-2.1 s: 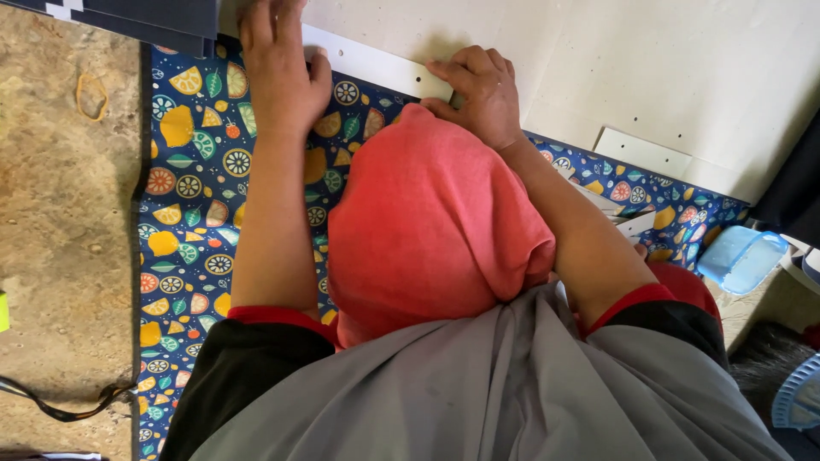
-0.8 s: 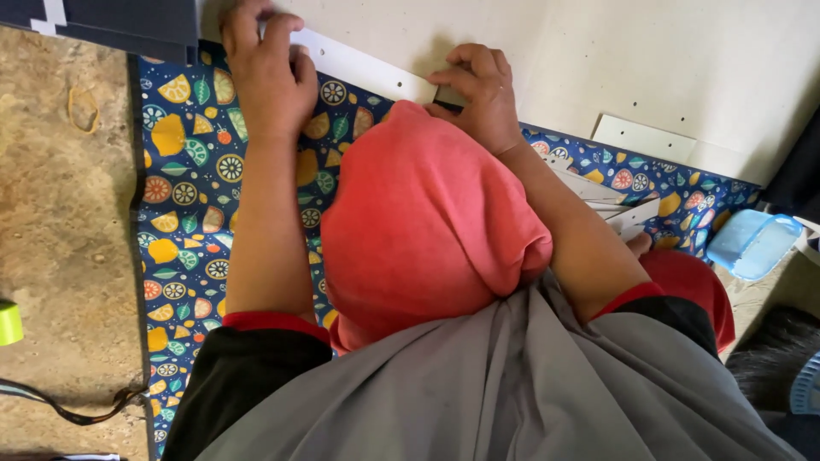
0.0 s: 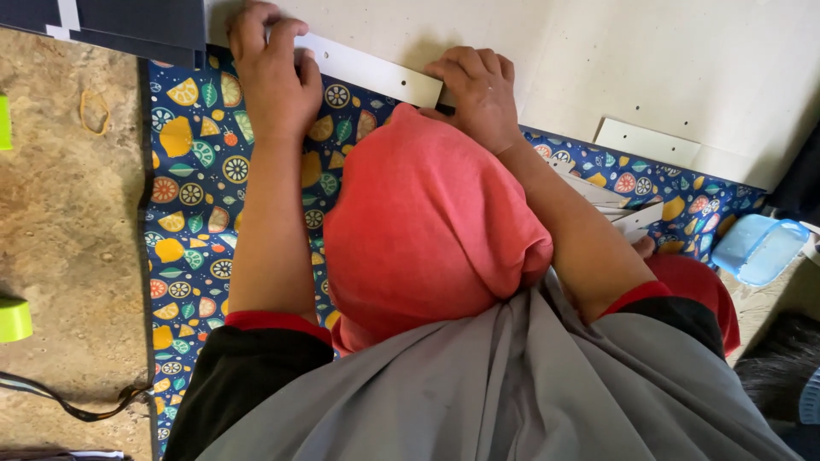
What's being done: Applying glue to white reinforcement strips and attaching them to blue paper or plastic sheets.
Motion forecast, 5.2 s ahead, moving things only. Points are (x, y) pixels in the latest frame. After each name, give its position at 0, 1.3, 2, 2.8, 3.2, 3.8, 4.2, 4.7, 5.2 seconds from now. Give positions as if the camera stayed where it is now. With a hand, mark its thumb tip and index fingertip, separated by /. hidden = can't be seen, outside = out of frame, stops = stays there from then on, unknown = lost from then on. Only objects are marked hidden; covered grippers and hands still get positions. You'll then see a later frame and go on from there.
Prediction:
white reinforcement strip: (368, 70) (367, 67) (363, 67) (365, 60) (373, 28) (365, 60) (363, 64) stops
left hand: (304, 54)/(304, 33) (302, 57)/(298, 29) (301, 57)/(286, 18) (326, 58)/(305, 36) (288, 60)/(272, 3) (301, 51)/outside (304, 53)/outside (306, 52)/(268, 1) (334, 59)/(334, 58)
right hand: (425, 111)/(428, 69) (427, 102)/(429, 65) (424, 105)/(428, 64) (424, 93)/(428, 57) (431, 82)/(436, 52) (424, 102)/(425, 66) (421, 100)/(424, 66) (421, 103)/(419, 78) (424, 103)/(419, 82)

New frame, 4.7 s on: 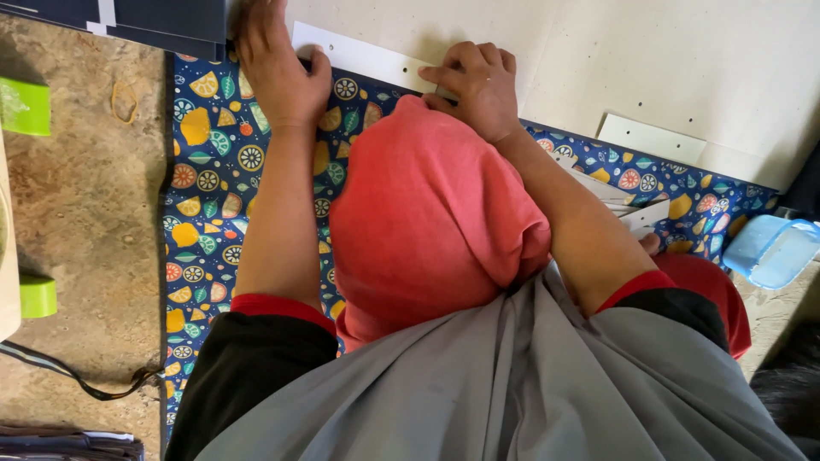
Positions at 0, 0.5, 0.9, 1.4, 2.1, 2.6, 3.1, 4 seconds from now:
white reinforcement strip: (366, 59) (371, 63) (369, 60) (371, 62) (379, 50) (379, 30) (373, 28) (378, 18)
left hand: (315, 49)/outside (341, 55)/(341, 54) (383, 95)/(384, 58) (383, 95)/(382, 54) (375, 93)/(371, 57) (371, 94)/(367, 49) (368, 90)/(365, 43) (368, 87)/(357, 47)
right hand: (427, 99)/(425, 73) (430, 98)/(424, 77) (432, 93)/(425, 72) (437, 96)/(433, 59) (446, 96)/(467, 41) (439, 88)/(446, 44) (434, 81)/(443, 40) (437, 60)/(453, 22)

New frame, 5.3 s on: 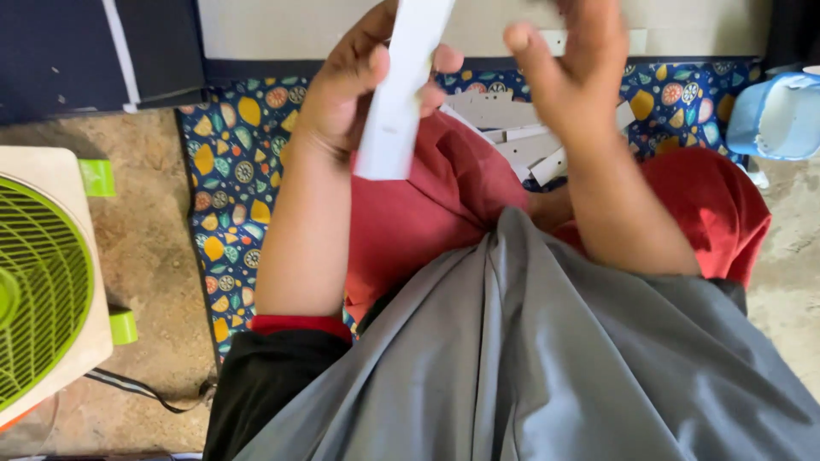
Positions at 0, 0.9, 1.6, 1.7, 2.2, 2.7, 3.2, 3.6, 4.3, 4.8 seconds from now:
white reinforcement strip: (405, 77) (344, 6) outside outside outside outside outside (267, 15) (258, 9) (252, 6)
large blue sheet with white back: (487, 28) (487, 28) (487, 28) (487, 28) (494, 14) (489, 9) (476, 8) (472, 5) stops
left hand: (381, 65)/(420, 6) (274, 44)/(228, 4) (255, 64)/(215, 52) (234, 55)/(215, 55) (237, 48)/(240, 52) (249, 29)/(246, 33) (265, 29)/(196, 49) (270, 21)/(208, 2) (273, 43)/(274, 29) (275, 39)/(277, 36)

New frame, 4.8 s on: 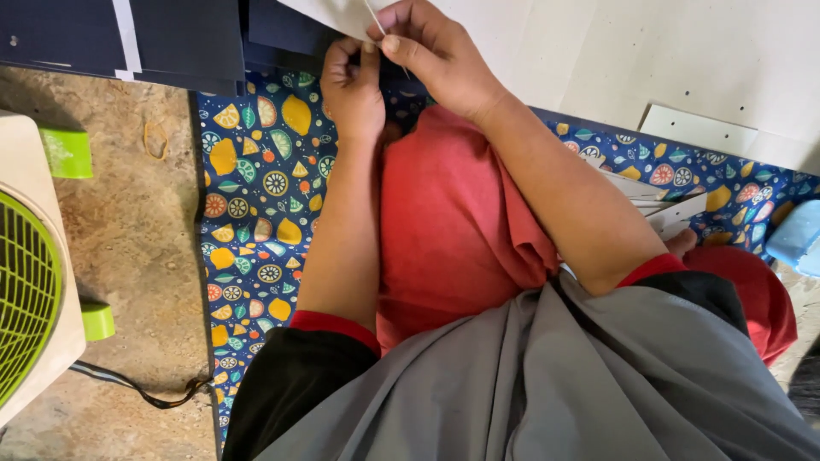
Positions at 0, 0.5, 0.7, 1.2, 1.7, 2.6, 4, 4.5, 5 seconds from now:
white reinforcement strip: (377, 20) (379, 21) (367, 20) (361, 24) (356, 25) (401, 52) (391, 64) stops
left hand: (370, 47)/(370, 43) (365, 62)/(364, 40) (370, 62)/(367, 43) (371, 60)/(368, 42) (373, 62)/(371, 46) (335, 73)/(331, 50) (348, 73)/(344, 55) (371, 70)/(345, 58) (371, 69)/(346, 58)
right hand: (388, 47)/(377, 28) (395, 54)/(386, 31) (390, 62)/(381, 43) (389, 71)/(383, 47) (389, 78)/(385, 54) (450, 84)/(451, 47) (456, 86)/(455, 65) (459, 84)/(448, 72) (449, 88)/(434, 66)

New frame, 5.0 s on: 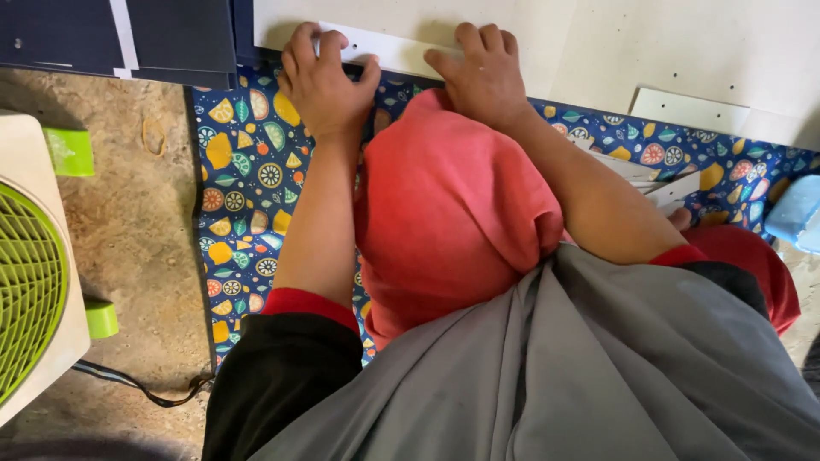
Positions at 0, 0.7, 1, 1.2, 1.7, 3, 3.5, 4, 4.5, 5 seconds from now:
white reinforcement strip: (389, 51) (389, 63) (389, 63) (389, 63) (389, 63) outside outside hidden hidden hidden
large blue sheet with white back: (570, 54) (555, 42) (600, 34) (614, 14) (692, 39) (691, 85) (731, 114) (784, 195) (757, 248) (749, 252)
left hand: (369, 58)/(345, 47) (329, 63)/(320, 53) (500, 44)/(509, 7) (653, 136)/(695, 84) (624, 149)/(654, 103) (666, 261)/(679, 251) (650, 182)/(646, 184) (666, 225)/(719, 195) (596, 244)/(645, 223) (643, 258)/(676, 242)
right hand: (447, 75)/(431, 53) (732, 155)/(738, 137) (815, 182)/(814, 172) (814, 178)/(806, 172) outside outside/(760, 162) (761, 191)/(772, 176) (703, 224)/(791, 200) (660, 260)/(723, 206) (662, 260)/(689, 214)

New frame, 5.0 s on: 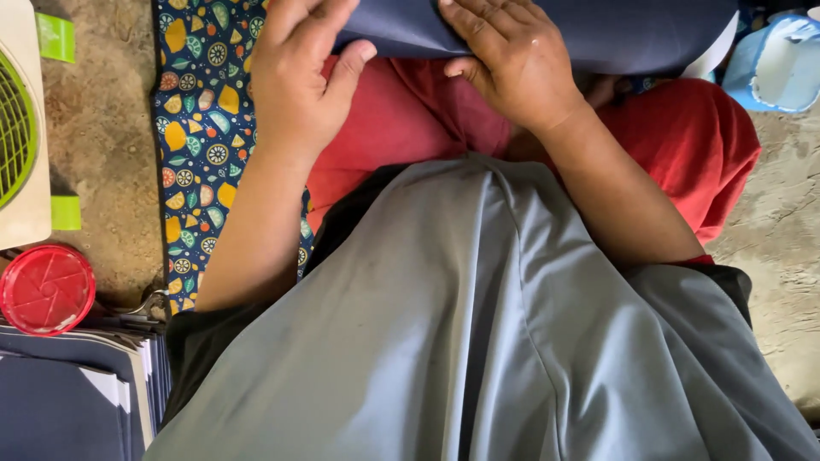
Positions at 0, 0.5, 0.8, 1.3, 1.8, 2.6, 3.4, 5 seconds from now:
large blue sheet with white back: (512, 28) (526, 35) (533, 37) (438, 17) (445, 12) (477, 18) (472, 26) (530, 43)
left hand: (369, 46)/outside (383, 46)/(371, 28) (395, 44)/(382, 27) (423, 32)/(413, 22) (395, 24)/(396, 24) (493, 47)/(489, 26) (393, 10)/(392, 20) (475, 31)/(465, 40)
right hand: (437, 67)/outside (441, 61)/(447, 3) (443, 55)/(444, 8) (464, 48)/(478, 6) (503, 34)/(518, 29) (506, 49)/(510, 40) (550, 68)/(574, 43) (627, 85)/(641, 72)

